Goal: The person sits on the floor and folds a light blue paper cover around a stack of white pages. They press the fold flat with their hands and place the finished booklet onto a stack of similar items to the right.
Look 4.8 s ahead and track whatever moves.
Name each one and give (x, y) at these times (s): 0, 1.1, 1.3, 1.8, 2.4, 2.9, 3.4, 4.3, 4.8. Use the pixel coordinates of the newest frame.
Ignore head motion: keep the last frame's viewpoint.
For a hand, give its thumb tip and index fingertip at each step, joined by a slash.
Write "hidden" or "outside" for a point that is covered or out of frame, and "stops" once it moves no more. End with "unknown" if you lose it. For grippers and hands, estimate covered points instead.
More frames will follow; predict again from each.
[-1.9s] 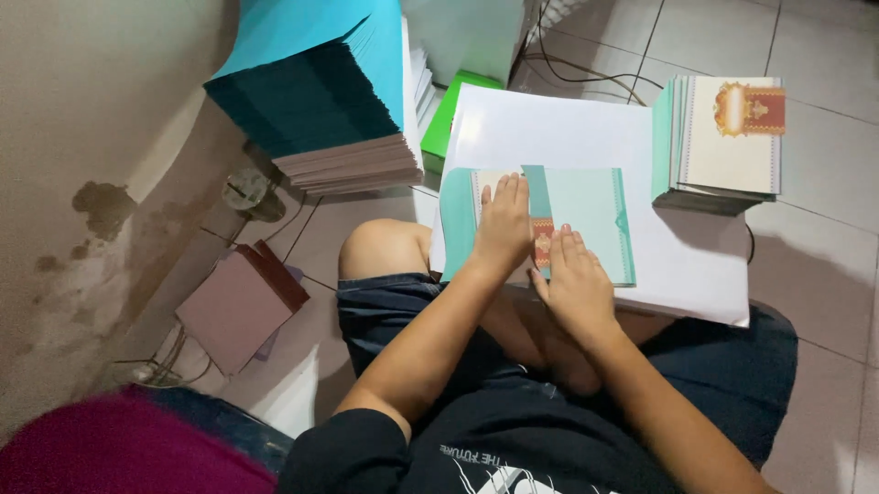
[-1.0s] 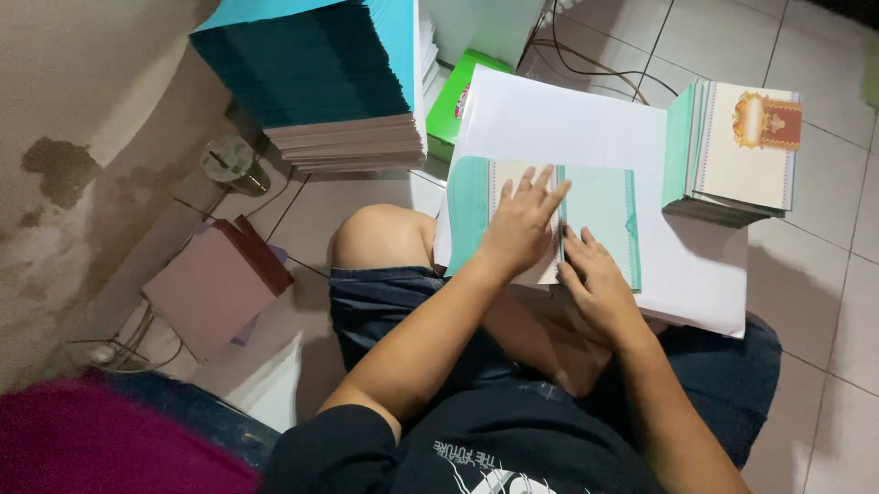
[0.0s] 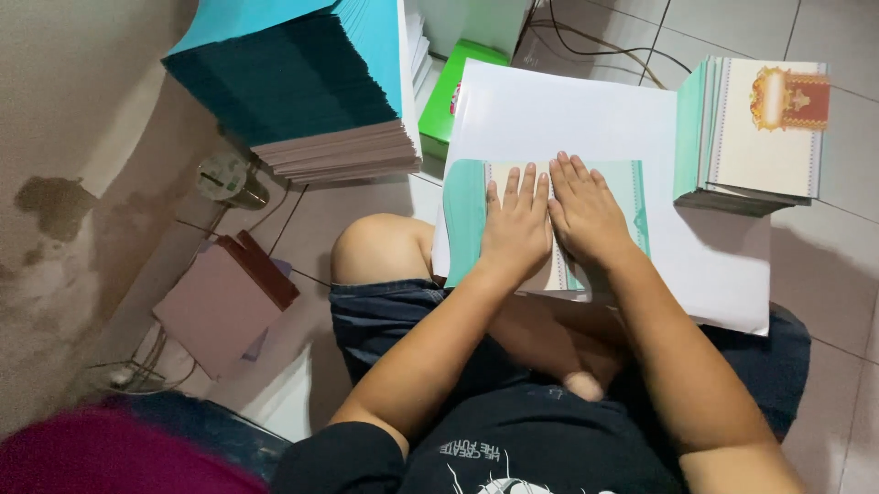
cream and teal invitation card: (534, 226) (594, 265) (734, 148) (761, 131) (766, 123) stops
cream and teal invitation card: hidden (583, 222) (583, 222) (583, 222) (583, 222) (556, 225) (513, 226) stops
left hand: (543, 214)/(545, 177) (619, 296)/(638, 288) (655, 217)/(680, 192) (607, 260)/(616, 222) (604, 272)/(586, 220) (572, 272)/(577, 233) (547, 232)/(535, 191) (549, 232)/(543, 194) (548, 244)/(560, 203)
right hand: (548, 203)/(552, 164) (617, 266)/(603, 249) (773, 198)/(778, 213) (784, 152)/(826, 135) (698, 269)/(702, 254) (661, 257)/(625, 235) (567, 278)/(560, 243) (562, 227)/(555, 190) (580, 248)/(594, 201)

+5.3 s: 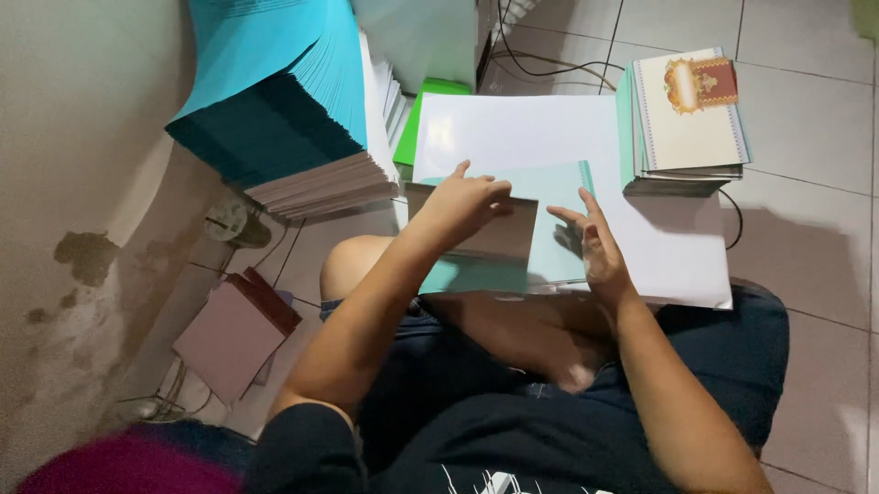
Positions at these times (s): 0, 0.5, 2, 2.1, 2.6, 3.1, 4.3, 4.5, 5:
cream and teal invitation card: (475, 239) (499, 232) (488, 235) (487, 235) (489, 235) (490, 234) (499, 231) (483, 232) (489, 236)
left hand: (503, 211)/(512, 195) (477, 220)/(467, 176) (511, 230)/(512, 209) (511, 230)/(511, 213) (511, 230)/(511, 213) (509, 232)/(510, 215) (509, 243)/(526, 236) (501, 235)/(516, 229) (506, 238)/(502, 203)
right hand: (597, 222)/(587, 189) (539, 250)/(537, 217) (524, 282)/(512, 233) (512, 280)/(511, 235) (517, 229)/(507, 196) (535, 244)/(511, 209) (560, 241)/(560, 212) (541, 238)/(520, 231) (510, 214)/(505, 182)

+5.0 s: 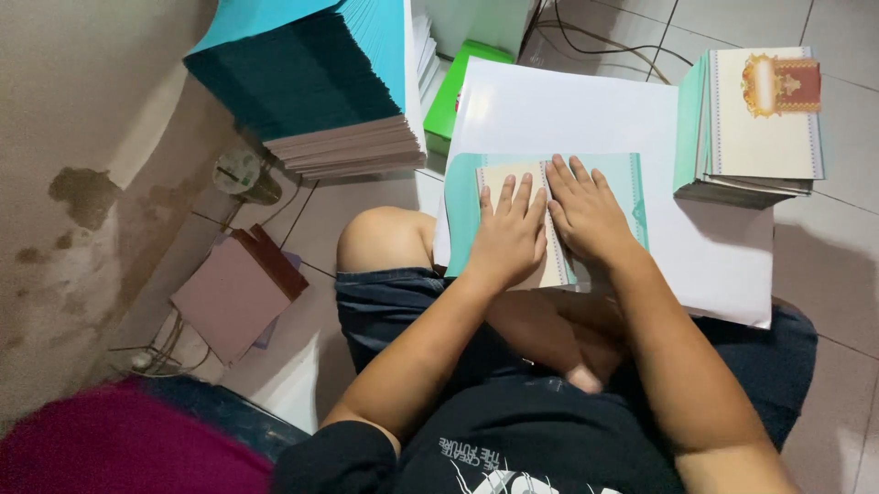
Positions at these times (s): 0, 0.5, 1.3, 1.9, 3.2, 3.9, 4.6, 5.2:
cream and teal invitation card: (525, 225) (528, 221) (759, 111) stops
cream and teal invitation card: hidden hidden (557, 215) (547, 221) (589, 210) (562, 211) (543, 211) (546, 217)
stack of unfolded light blue sheets: (602, 213) (602, 213) (602, 213) (564, 222) (596, 212) (565, 211) (544, 208) (558, 212)
left hand: (544, 229)/(544, 191) (536, 286)/(553, 266) (571, 292)/(596, 241) (576, 304)/(584, 236) (489, 209)/(487, 189) (475, 194)/(469, 181) (475, 195)/(445, 181) (568, 235)/(561, 199)
right hand: (550, 203)/(548, 168) (615, 234)/(597, 191) (789, 139)/(816, 117) (643, 240)/(672, 232) (663, 230)/(676, 204) (670, 227)/(665, 221) (640, 217)/(640, 226) (638, 226)/(646, 210)

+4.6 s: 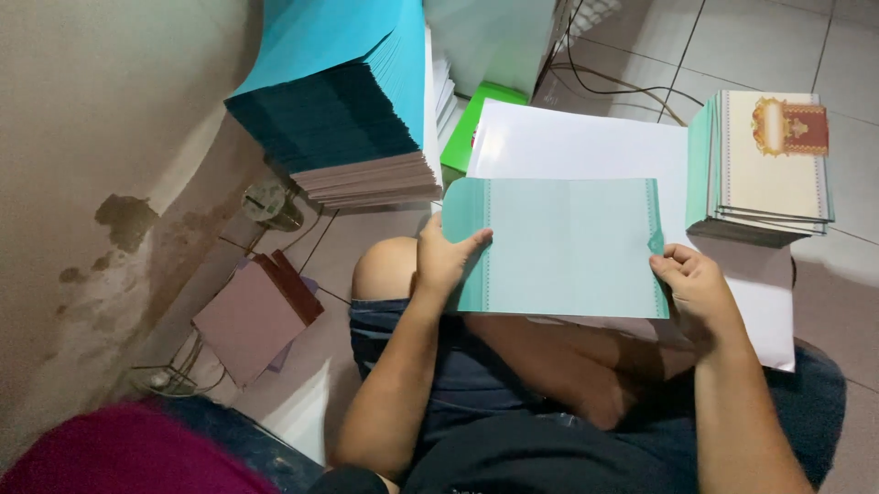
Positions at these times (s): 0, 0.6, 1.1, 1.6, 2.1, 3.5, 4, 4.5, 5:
cream and teal invitation card: (555, 247) (558, 253) (558, 252) (530, 255) (515, 255) (498, 267) (523, 255) stops
stack of unfolded light blue sheets: (555, 247) (563, 253) (587, 253) stops
left hand: (489, 230)/(460, 216) (580, 272)/(573, 236) (577, 270)/(575, 235) (564, 266)/(568, 236) (557, 254)/(549, 216) (547, 285)/(557, 252) (502, 238)/(462, 190) (540, 247)/(532, 213) (531, 255)/(532, 216)
right hand: (653, 255)/(653, 264) (650, 264)/(659, 248) (635, 268)/(664, 236) (603, 278)/(575, 255) (561, 293)/(565, 252) (669, 233)/(656, 205) (585, 259)/(579, 233) (570, 283)/(550, 251) (558, 259)/(537, 220)

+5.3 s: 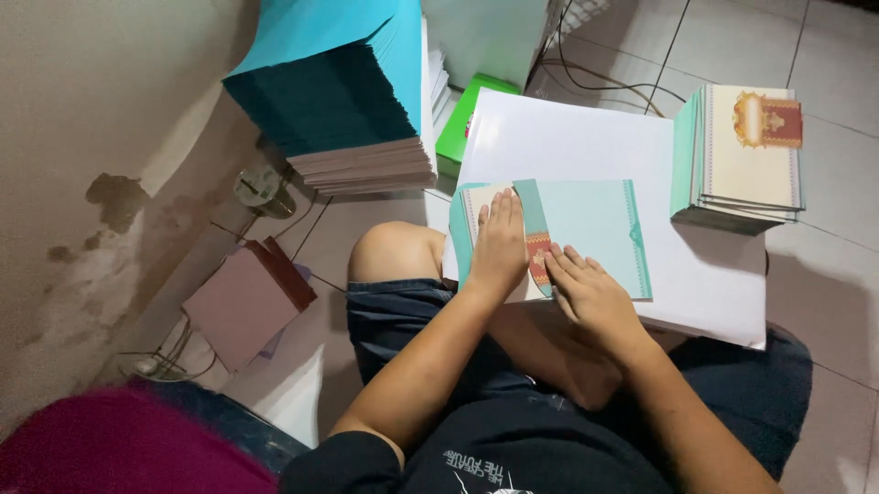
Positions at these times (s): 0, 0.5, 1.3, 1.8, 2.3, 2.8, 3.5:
cream and teal invitation card: (508, 242) (526, 234) (510, 241) (511, 241) (509, 241) (514, 226) (787, 128)
left hand: (508, 237)/(516, 198) (523, 238)/(553, 214) (532, 236)/(534, 205) (526, 228)/(519, 196) (528, 229)/(519, 196) (544, 278)/(559, 255) (586, 252)/(598, 232)
right hand: (555, 293)/(544, 258) (576, 265)/(573, 222) (542, 266)/(543, 231) (546, 281)/(546, 241) (539, 254)/(540, 217) (600, 245)/(586, 213) (813, 182)/(815, 186)

